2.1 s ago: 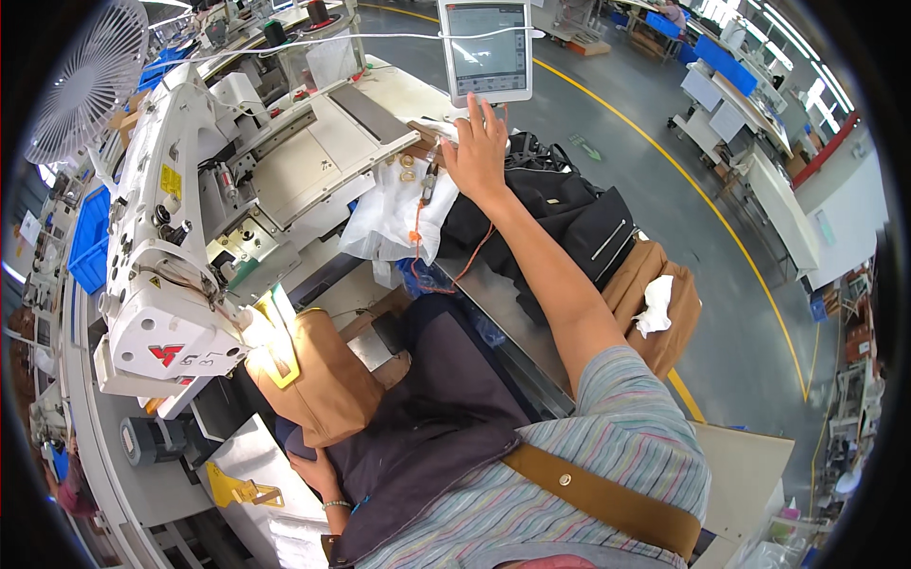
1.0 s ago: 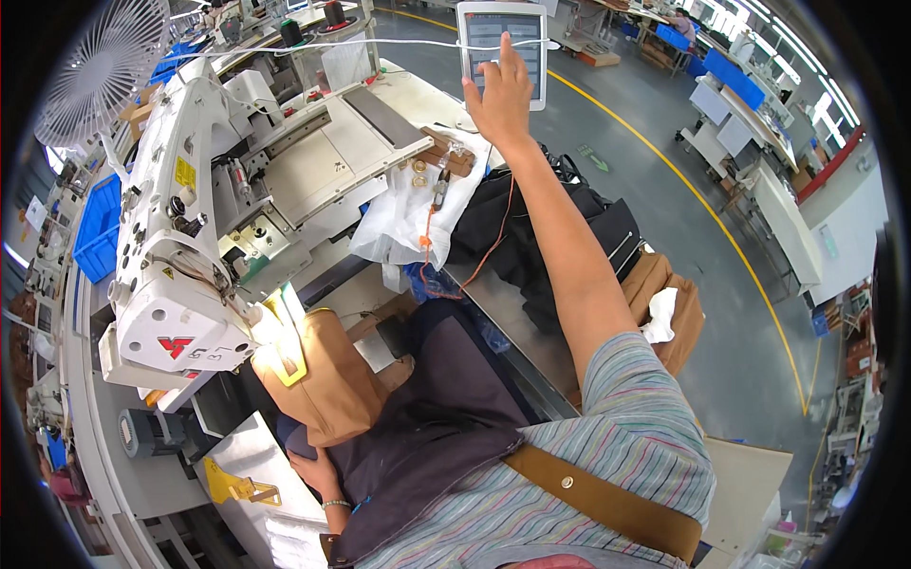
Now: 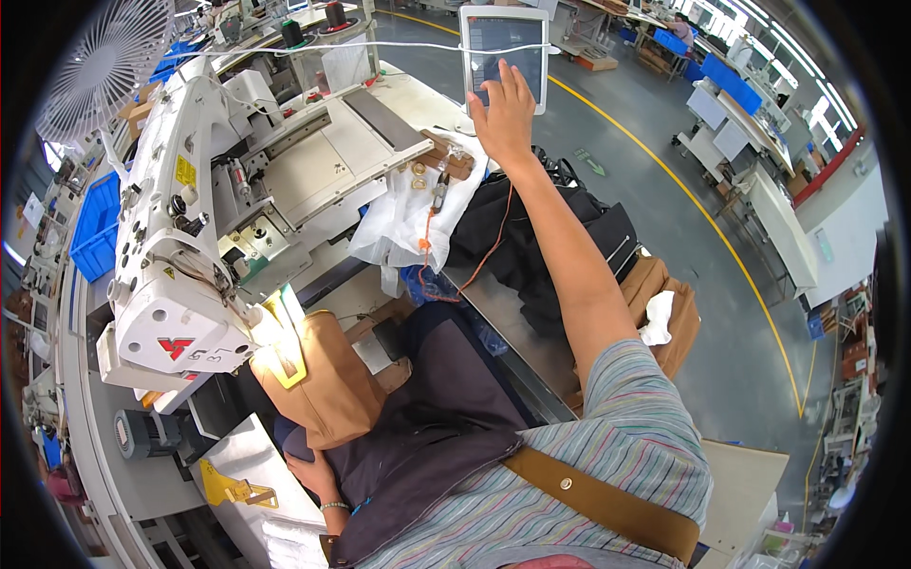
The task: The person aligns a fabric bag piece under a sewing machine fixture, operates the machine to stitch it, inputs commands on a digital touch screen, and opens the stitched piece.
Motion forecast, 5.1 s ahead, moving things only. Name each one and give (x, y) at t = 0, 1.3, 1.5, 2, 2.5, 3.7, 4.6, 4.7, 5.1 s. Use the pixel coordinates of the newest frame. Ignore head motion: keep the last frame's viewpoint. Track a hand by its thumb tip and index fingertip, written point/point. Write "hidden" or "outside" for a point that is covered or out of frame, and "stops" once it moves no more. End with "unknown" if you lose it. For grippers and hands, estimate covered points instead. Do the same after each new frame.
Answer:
right hand: (468, 100)/(484, 87) (475, 105)/(488, 95) (468, 104)/(481, 93) (449, 80)/(468, 68) (482, 116)/(496, 112) (495, 128)/(518, 115) (483, 119)/(503, 103) (478, 118)/(495, 102) (467, 102)/(482, 86)

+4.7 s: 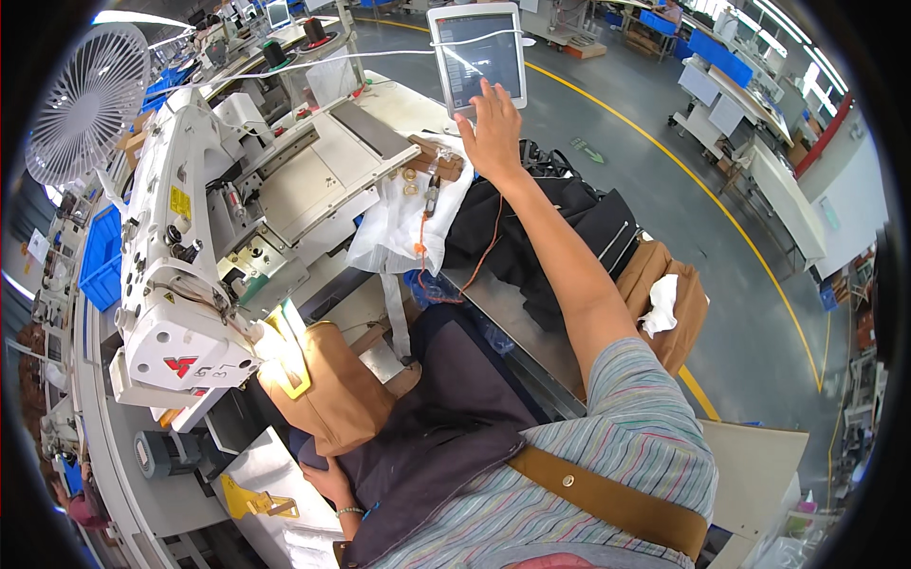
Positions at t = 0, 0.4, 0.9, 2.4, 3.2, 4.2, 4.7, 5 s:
right hand: (457, 119)/(473, 101) (444, 104)/(458, 87) (429, 81)/(446, 64) (420, 77)/(437, 58) (435, 124)/(445, 104) (454, 134)/(470, 114) (471, 130)/(489, 115) (480, 122)/(498, 111)

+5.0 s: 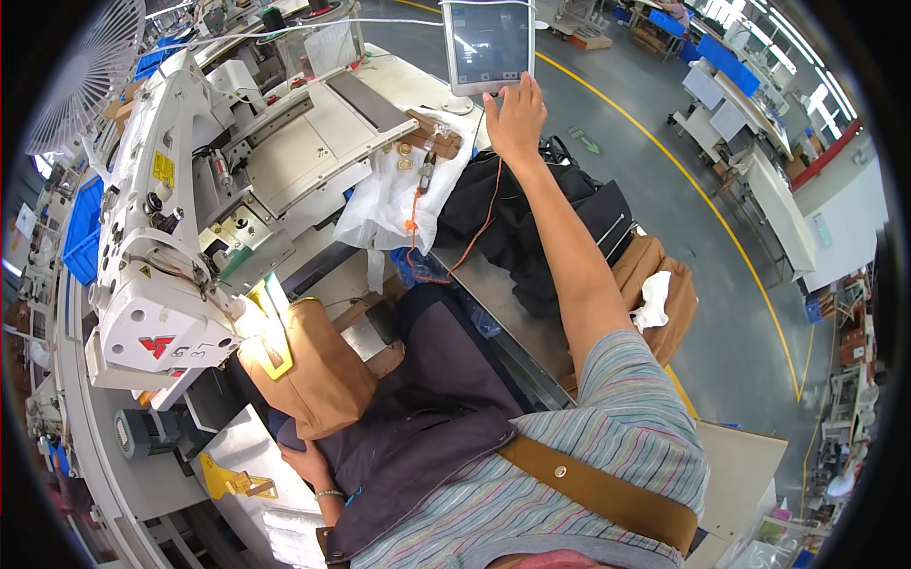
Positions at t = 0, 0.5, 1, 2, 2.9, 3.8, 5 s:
tan fabric bag piece: (315, 368) (315, 368) (315, 368) (315, 368) (312, 385) (308, 405) (311, 385)
right hand: (484, 99)/(503, 91) (438, 126)/(452, 110) (440, 123)/(454, 107) (433, 91)/(453, 62) (382, 352)/(389, 354) (382, 391)/(389, 388) (385, 394)/(392, 390)

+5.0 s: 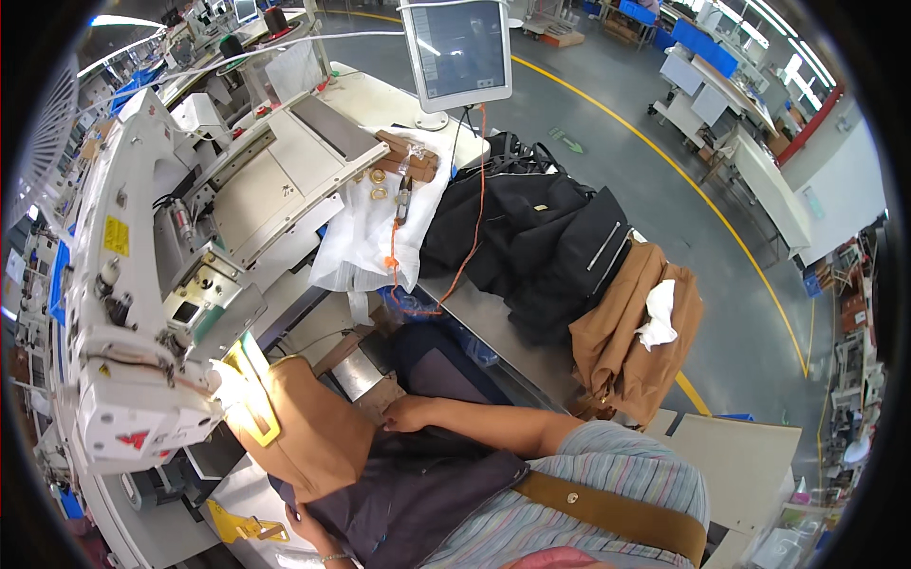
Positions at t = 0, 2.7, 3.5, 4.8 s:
right hand: (385, 433)/(392, 427) (492, 384)/(501, 364) (389, 132)/(398, 113) (418, 407)/(421, 348)

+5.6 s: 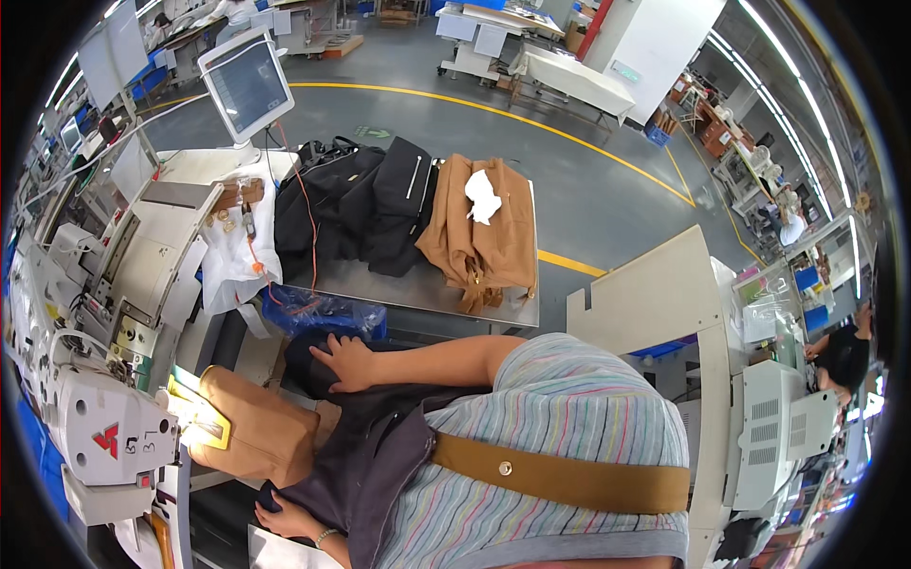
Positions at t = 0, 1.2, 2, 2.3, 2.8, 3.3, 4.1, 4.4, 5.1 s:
left hand: (270, 494)/(255, 506) (275, 499)/(262, 508) (272, 477)/(261, 483) (270, 461)/(259, 464) (269, 427)/(259, 429) (261, 428)/(253, 431) (268, 516)/(270, 525) stops
right hand: (332, 392)/(309, 348) (334, 375)/(319, 333) (322, 367)/(313, 325) (323, 366)/(313, 325) (325, 364)/(316, 321) (325, 365)/(316, 322) (283, 170)/(279, 151) (241, 153)/(242, 139) unknown

